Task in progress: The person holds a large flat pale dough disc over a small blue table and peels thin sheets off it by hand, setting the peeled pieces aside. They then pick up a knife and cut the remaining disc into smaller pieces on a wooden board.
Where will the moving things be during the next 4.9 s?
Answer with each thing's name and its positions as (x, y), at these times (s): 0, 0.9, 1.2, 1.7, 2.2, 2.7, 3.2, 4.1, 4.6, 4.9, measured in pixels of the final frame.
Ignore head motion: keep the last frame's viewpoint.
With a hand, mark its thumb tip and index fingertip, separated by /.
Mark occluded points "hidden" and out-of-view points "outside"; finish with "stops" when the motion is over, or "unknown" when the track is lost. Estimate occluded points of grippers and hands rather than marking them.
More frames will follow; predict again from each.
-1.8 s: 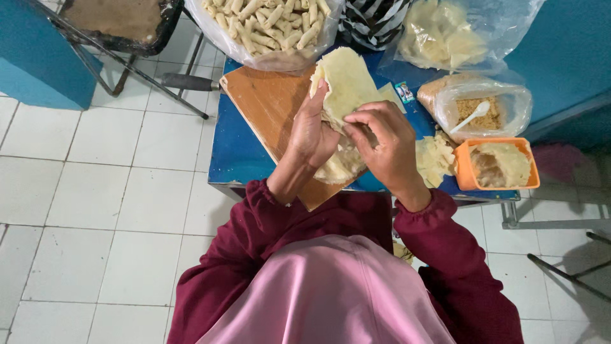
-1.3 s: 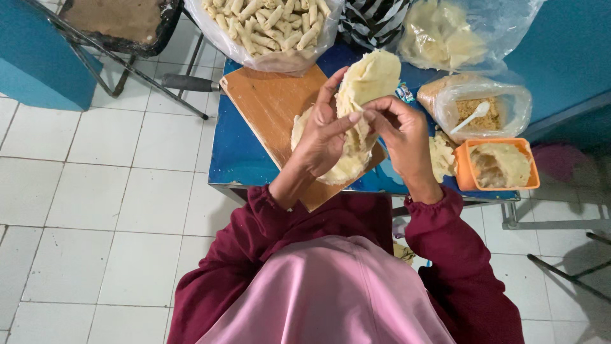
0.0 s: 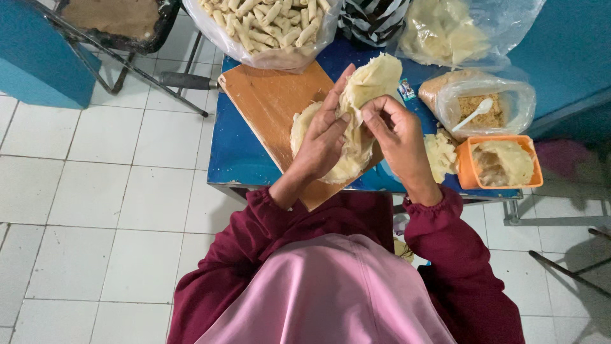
large pale stack of dough sheets: (368, 91) (352, 94) (352, 99) (332, 101) (338, 107) (328, 101) (297, 91) (260, 74) (318, 74) (328, 82)
thin round dough sheet: hidden (383, 97) (381, 95) (373, 112) (374, 108) (371, 109) (366, 109) (333, 137) (338, 162) (338, 162)
left hand: (352, 121)/(351, 70) (337, 108)/(341, 74) (342, 103)/(341, 75) (314, 86)/(319, 68) (326, 99)/(333, 86) (298, 89)/(309, 71) (263, 88)/(284, 72) (205, 86)/(236, 59) (306, 104)/(314, 78) (317, 113)/(315, 90)
right hand: (366, 112)/(364, 118) (376, 91)/(378, 75) (368, 82)/(370, 80) (393, 85)/(378, 81) (359, 96)/(373, 79) (389, 86)/(381, 86) (404, 108)/(383, 99) (326, 165)/(316, 143) (321, 104)/(334, 81) (337, 95)/(339, 97)

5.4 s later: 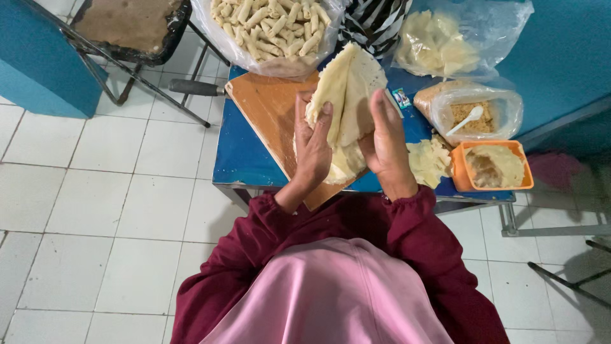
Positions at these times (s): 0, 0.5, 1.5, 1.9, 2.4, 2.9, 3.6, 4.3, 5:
large pale stack of dough sheets: (334, 91) (300, 96) (297, 78) (326, 80) (338, 94) (326, 105) (260, 87) (305, 91) (346, 89)
thin round dough sheet: (364, 96) (370, 109) (340, 166) (340, 166) (340, 166) (340, 166) (340, 166) hidden hidden
thin round dough sheet: hidden hidden hidden hidden (353, 100) (368, 98) (376, 92) (311, 141) (311, 141)
left hand: (326, 105)/(325, 100) (271, 92)/(278, 70) (262, 87)/(282, 66) (296, 105)/(321, 83) (326, 106)/(327, 83) (314, 99)/(323, 81) (216, 91)/(239, 67) (268, 101)/(296, 81) (335, 123)/(346, 99)
right hand: (379, 95)/(364, 86) (401, 110)/(385, 101) (341, 161)/(336, 137) (329, 121)/(336, 110) (366, 94)/(363, 94) (382, 95)/(369, 85) (379, 114)/(372, 101) (348, 146)/(344, 131) (352, 112)/(357, 109)

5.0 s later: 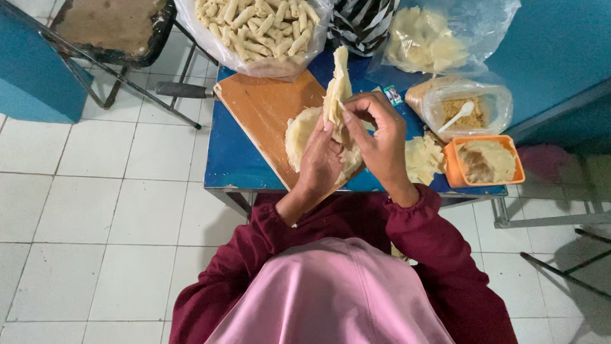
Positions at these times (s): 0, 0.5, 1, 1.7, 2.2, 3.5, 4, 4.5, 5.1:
large pale stack of dough sheets: (337, 88) (346, 90) (347, 92) (339, 108) (318, 110) (261, 86) (300, 87) (322, 93) (336, 87)
thin round dough sheet: hidden hidden hidden (369, 108) (367, 118) (316, 134) (328, 152) stops
left hand: (327, 123)/(338, 98) (327, 118)/(328, 99) (339, 121)/(336, 108) (325, 120)/(329, 105) (288, 100)/(301, 94) (230, 95)/(243, 76) (281, 88)/(289, 70) (314, 106)/(317, 91) (326, 106)/(328, 89)
right hand: (344, 112)/(349, 109) (344, 120)/(347, 118) (349, 121)/(349, 121) (352, 104)/(364, 92) (386, 100)/(374, 94) (326, 176)/(313, 157) (328, 142)/(326, 130) (343, 106)/(348, 103) (331, 111)/(344, 82)

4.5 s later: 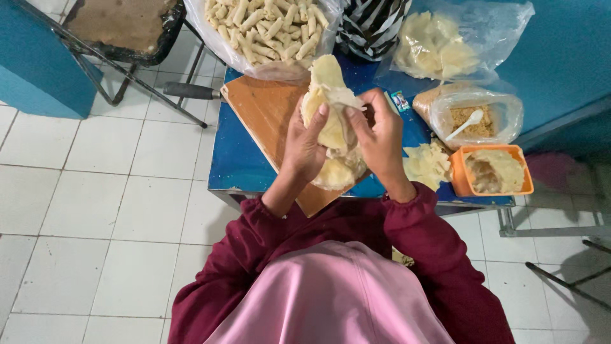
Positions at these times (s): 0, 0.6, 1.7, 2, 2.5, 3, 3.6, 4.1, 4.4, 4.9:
large pale stack of dough sheets: (328, 97) (343, 92) (289, 103) (237, 91) (255, 89) (325, 94) (332, 98) (341, 104) (322, 110) (297, 110)
thin round dough sheet: (348, 100) hidden (373, 112) (408, 104) (330, 143) (336, 173) stops
left hand: (320, 110)/(323, 95) (333, 110)/(335, 93) (248, 99)/(268, 78) (190, 99)/(207, 73) (206, 101)/(228, 74) (296, 109)/(323, 92) (328, 118)/(328, 100) (334, 115)/(333, 114) (305, 103)/(305, 87) (266, 103)/(270, 85)
right hand: (349, 110)/(355, 108) (338, 117)/(351, 87) (416, 120)/(401, 110) (430, 105)/(416, 117) (330, 177)/(319, 156) (323, 139)/(338, 119) (351, 126)/(350, 125) (355, 104)/(360, 97) (386, 100)/(372, 89) (402, 128)/(387, 119)

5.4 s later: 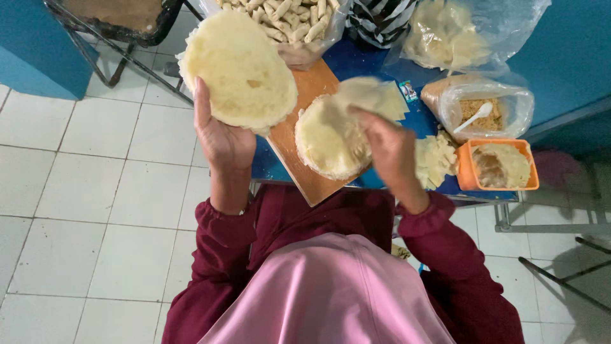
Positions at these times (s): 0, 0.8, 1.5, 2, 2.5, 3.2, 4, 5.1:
large pale stack of dough sheets: (239, 72) (268, 69) (328, 68) (340, 77) (343, 81) (345, 87) (347, 84) (314, 93)
thin round dough sheet: (368, 99) (335, 134) (344, 160) stops
left hand: (196, 84)/(214, 57) (208, 87)/(235, 56) (300, 89)/(314, 71) (330, 104)/(331, 78) (325, 99)/(336, 82) (340, 121)/(334, 96) (343, 110)/(347, 110) (275, 96)/(284, 91)
right hand: (368, 130)/(358, 113) (310, 158)/(300, 124) (316, 108)/(327, 96) (347, 98)/(346, 101) (335, 121)/(349, 106) (345, 114)/(350, 109) (352, 114)/(364, 96) (416, 118)/(404, 107)

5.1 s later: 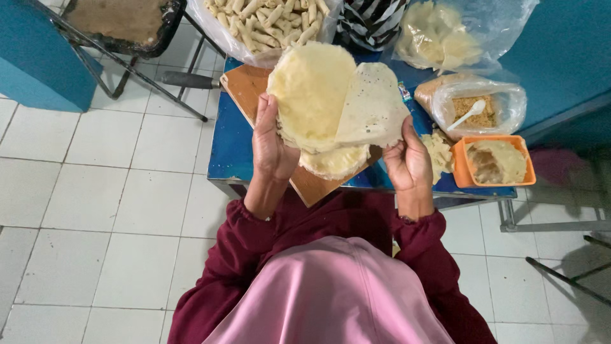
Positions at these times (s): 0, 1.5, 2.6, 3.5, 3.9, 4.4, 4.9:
large pale stack of dough sheets: (308, 96) (327, 89) (344, 91) (346, 91) (333, 91) (303, 100) (247, 88)
thin round dough sheet: (372, 107) (334, 163) stops
thin round dough sheet: hidden hidden hidden hidden (364, 100) (357, 119) (396, 78)
left hand: (271, 100)/(279, 95) (298, 96)/(319, 81) (341, 117)/(329, 102) (338, 121)/(343, 98) (319, 105)/(329, 93) (271, 94)/(284, 80) (211, 85)/(221, 67)
right hand: (411, 118)/(400, 108) (320, 122)/(331, 113) (333, 129)/(348, 103) (342, 112)/(360, 82) (381, 104)/(367, 98) (390, 124)/(374, 119) (397, 109)/(393, 97)

